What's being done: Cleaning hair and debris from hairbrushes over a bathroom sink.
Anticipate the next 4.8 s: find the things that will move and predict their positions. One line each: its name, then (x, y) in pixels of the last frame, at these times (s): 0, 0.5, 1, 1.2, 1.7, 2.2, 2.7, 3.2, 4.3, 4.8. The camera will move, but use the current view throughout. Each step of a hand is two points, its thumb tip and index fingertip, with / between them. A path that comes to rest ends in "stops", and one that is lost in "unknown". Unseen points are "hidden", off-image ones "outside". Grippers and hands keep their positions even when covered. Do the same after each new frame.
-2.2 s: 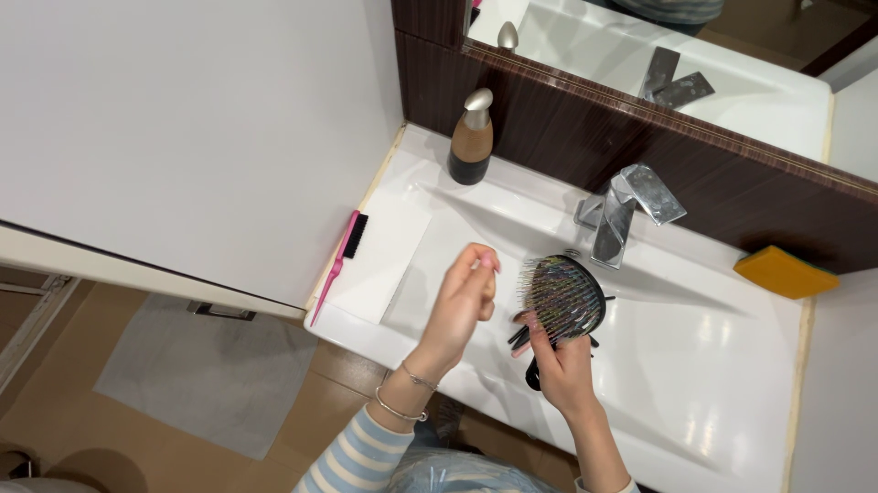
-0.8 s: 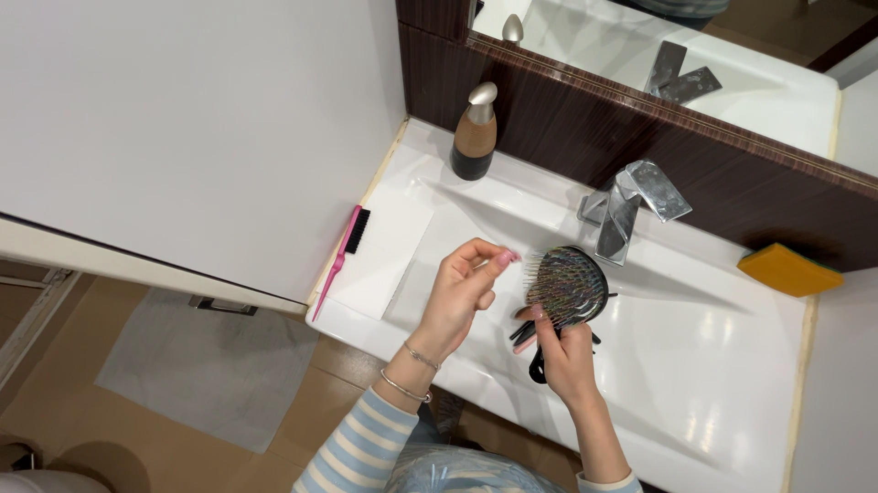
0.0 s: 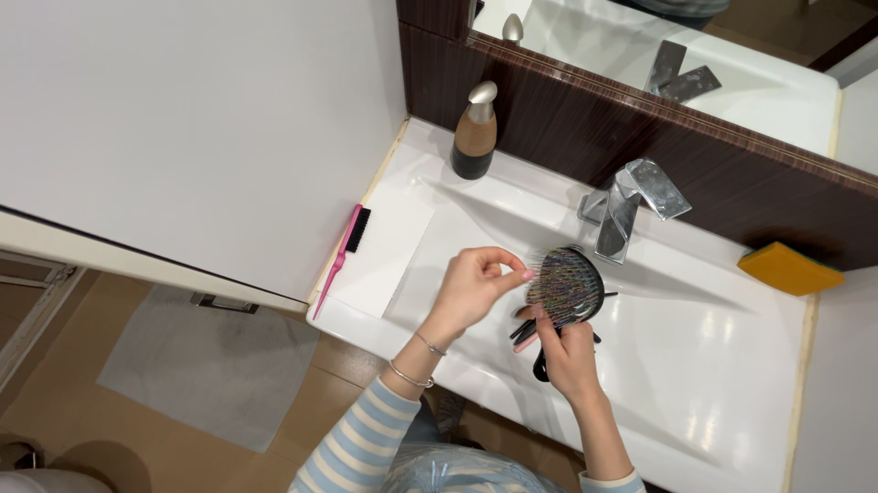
black round spiral hairbrush: (564, 297) (580, 294) (577, 302) (576, 304) (632, 288) (607, 281) (619, 292) (630, 298) (531, 279) (383, 253)
left hand: (525, 282)/(524, 274) (512, 256)/(509, 253) (525, 249)/(527, 250) (535, 254)/(544, 248) (552, 272)/(563, 252) (585, 305)/(552, 325) (569, 308)/(558, 322) (539, 288)/(533, 308) (413, 271)/(427, 296) (334, 246)/(356, 270)
right hand: (528, 298)/(536, 347) (554, 302)/(558, 342) (532, 310)/(523, 317) (535, 310)/(530, 310) (586, 301)/(577, 315) (565, 315)/(551, 318) (577, 315)/(568, 313) (579, 318)/(576, 325) (516, 289)/(500, 295) (369, 279)/(374, 294)

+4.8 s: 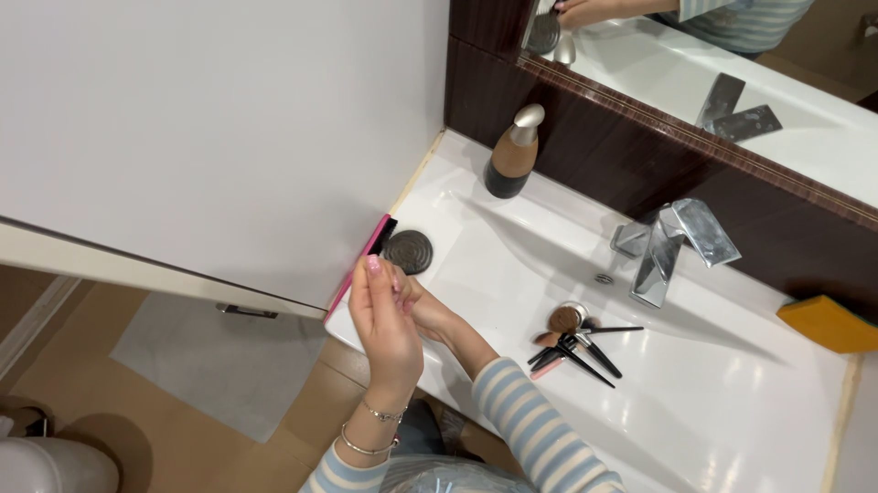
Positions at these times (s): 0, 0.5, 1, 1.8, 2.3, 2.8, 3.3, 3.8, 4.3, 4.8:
black round spiral hairbrush: (406, 257) (548, 309) stops
left hand: (370, 260)/(391, 287) (448, 249)/(454, 278) (545, 322)/(545, 320) (552, 353)/(554, 348) (549, 320)/(544, 324) (547, 320)/(547, 314) (553, 296)/(556, 280) (547, 296)/(557, 302) (567, 296)/(569, 272) (569, 301)/(571, 268)
right hand: (392, 285)/(396, 301) (522, 266)/(462, 274) (531, 330)/(523, 318) (526, 373)/(522, 337) (555, 339)/(547, 332) (542, 325)/(544, 311) (552, 307)/(551, 298) (553, 316)/(552, 313) (570, 310)/(567, 303) (575, 313)/(576, 308)

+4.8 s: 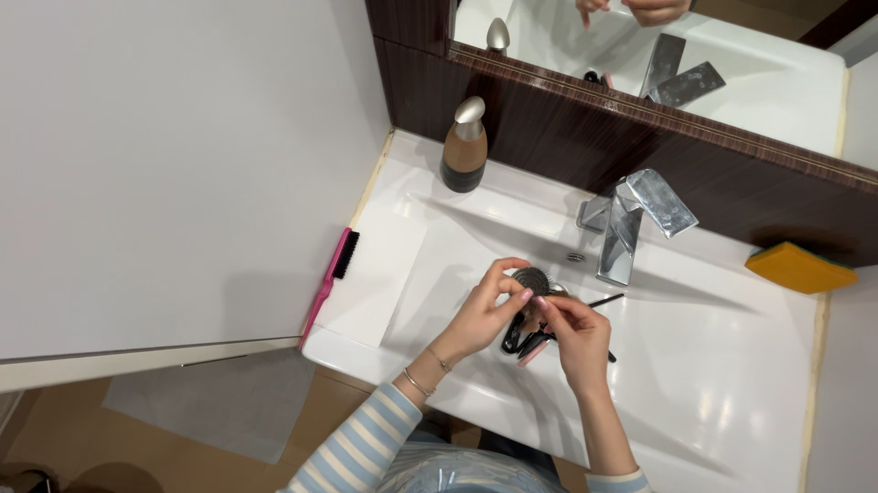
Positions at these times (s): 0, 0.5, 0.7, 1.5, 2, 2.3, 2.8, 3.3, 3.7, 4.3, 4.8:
small brown clump of hair: (538, 300) (520, 313) (490, 310) (415, 303) (380, 303) (384, 300) (384, 299) (385, 299) (385, 291) (383, 296) (393, 293)
left hand: (529, 296)/(528, 261) (513, 321)/(528, 270) (496, 328)/(495, 266) (321, 301)/(318, 303) (329, 304)/(316, 301) (333, 301)/(322, 301) (333, 304)/(317, 293) (304, 351)/(291, 349) (317, 352)/(288, 339) (309, 344)/(301, 351) (336, 307)/(324, 319)
right hand: (540, 304)/(541, 299) (525, 315)/(528, 311) (502, 317)/(505, 309) (420, 300)/(427, 288) (389, 301)/(402, 289) (392, 298)/(400, 287) (393, 298)/(399, 289) (394, 297)/(402, 284) (397, 291)/(405, 279) (392, 294)/(406, 284) (403, 297)/(407, 283)

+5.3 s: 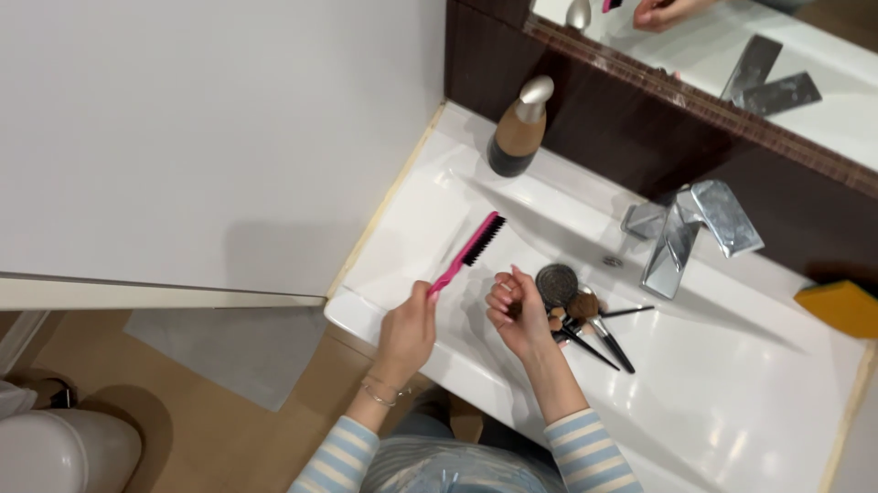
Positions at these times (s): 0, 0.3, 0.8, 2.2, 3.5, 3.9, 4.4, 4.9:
pink teasing brush with black bristles: (461, 260) (524, 278) (536, 294) stops
left hand: (436, 297)/(434, 296) (492, 309)/(489, 300) (519, 321)/(514, 317) (523, 320)/(513, 318) (525, 316)/(518, 324) (525, 310)/(520, 321) stops
right hand: (515, 266)/(500, 279) (534, 281)/(531, 287) (536, 298)/(532, 310) (547, 282)/(538, 303) (552, 280)/(547, 303) (562, 273)/(544, 295) (568, 279)/(554, 300) (615, 280)/(594, 290)

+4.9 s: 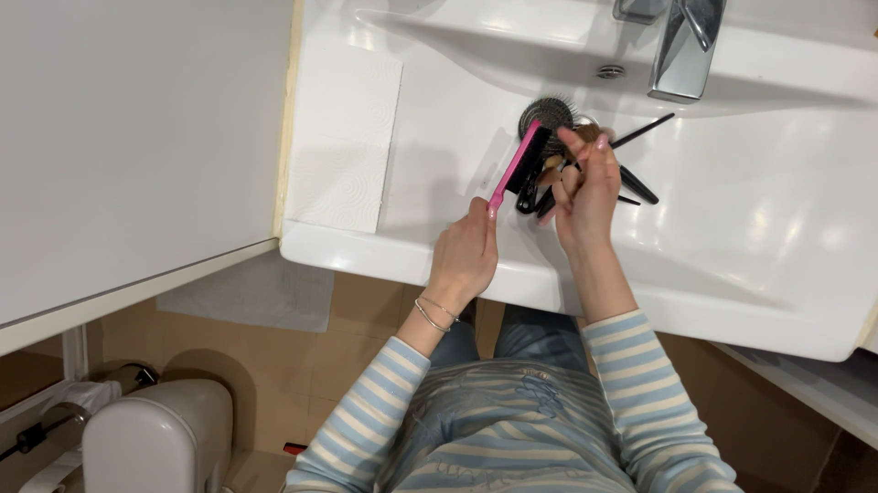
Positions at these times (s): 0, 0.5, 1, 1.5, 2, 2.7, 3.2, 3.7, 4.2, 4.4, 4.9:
pink teasing brush with black bristles: (506, 183) (509, 184) (503, 180) (513, 183) (510, 180) (452, 170) (531, 187) (495, 180) (511, 192) (511, 190) (666, 201)
small brown clump of hair: hidden hidden hidden hidden hidden hidden (531, 212) (525, 219) (524, 233) (521, 240) hidden
left hand: (491, 212)/(491, 225) (492, 208)/(495, 223) (491, 208)/(494, 219) (495, 210)/(492, 220) (492, 211)/(490, 217) (451, 200)/(454, 198) (540, 227)/(522, 209) (523, 209)/(516, 226) (523, 223)/(514, 246) (522, 222)/(511, 250) (521, 248)/(511, 253)
right hand: (612, 136)/(585, 158) (543, 165)/(530, 200) (575, 158)/(557, 184) (517, 194)/(521, 223) (582, 161)/(550, 168) (667, 177)/(664, 189) (547, 190)/(535, 187) (534, 215)/(532, 207) (532, 225)/(530, 220) (524, 225)/(519, 223) (676, 199)/(644, 198)

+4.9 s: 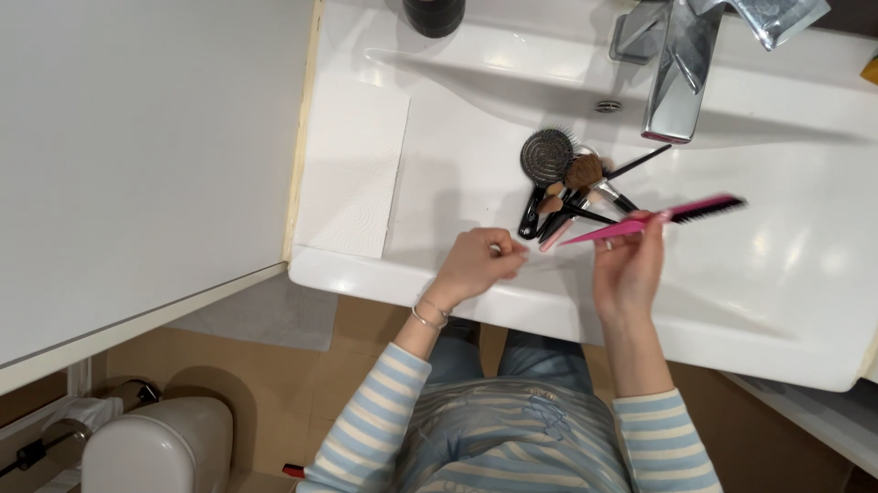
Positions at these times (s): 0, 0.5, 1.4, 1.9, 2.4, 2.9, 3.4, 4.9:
black round spiral hairbrush: (543, 168) (542, 162) (529, 177) (549, 201) (536, 200) (526, 188) (518, 180) (531, 194)
pink teasing brush with black bristles: (661, 218) (680, 232) (694, 251) (652, 242) (684, 225) (710, 233) (727, 244) (710, 219)
left hand: (519, 263)/(509, 268) (528, 185)/(514, 189) (524, 222)/(512, 239) (549, 255)/(531, 269) (536, 250)/(523, 262) (531, 239)/(517, 255) (528, 239)/(514, 254) (536, 241)/(521, 256)
right hand: (671, 216)/(640, 215) (697, 222)/(668, 222) (683, 235)/(668, 227) (637, 234)/(621, 228) (681, 221)/(663, 211) (709, 227)/(687, 216) (715, 222)/(694, 224) (707, 210)/(695, 203)

